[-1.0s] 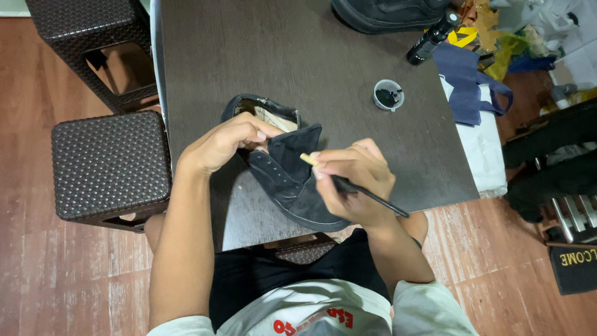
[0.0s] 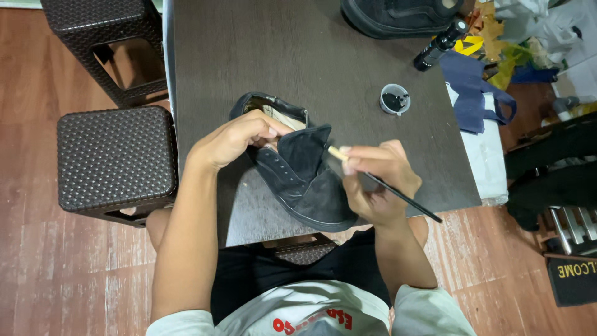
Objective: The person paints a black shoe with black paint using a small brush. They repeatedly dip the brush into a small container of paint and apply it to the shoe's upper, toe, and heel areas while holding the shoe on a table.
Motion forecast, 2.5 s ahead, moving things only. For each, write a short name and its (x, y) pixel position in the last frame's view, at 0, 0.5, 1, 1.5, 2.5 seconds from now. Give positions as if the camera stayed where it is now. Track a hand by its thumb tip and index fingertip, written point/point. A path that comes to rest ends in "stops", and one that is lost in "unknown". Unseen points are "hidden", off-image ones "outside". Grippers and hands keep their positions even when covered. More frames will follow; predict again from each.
small paintbrush with black handle: (381, 182) (356, 194) (368, 185) (353, 187) (347, 194)
left hand: (279, 123)/(296, 137) (279, 121)/(294, 139) (281, 117)/(294, 140) (281, 115)/(294, 149) (278, 118)/(292, 145)
right hand: (340, 163)/(342, 166) (332, 171)/(329, 177) (339, 161)/(338, 169) (324, 169)/(324, 175) (322, 172)/(324, 180)

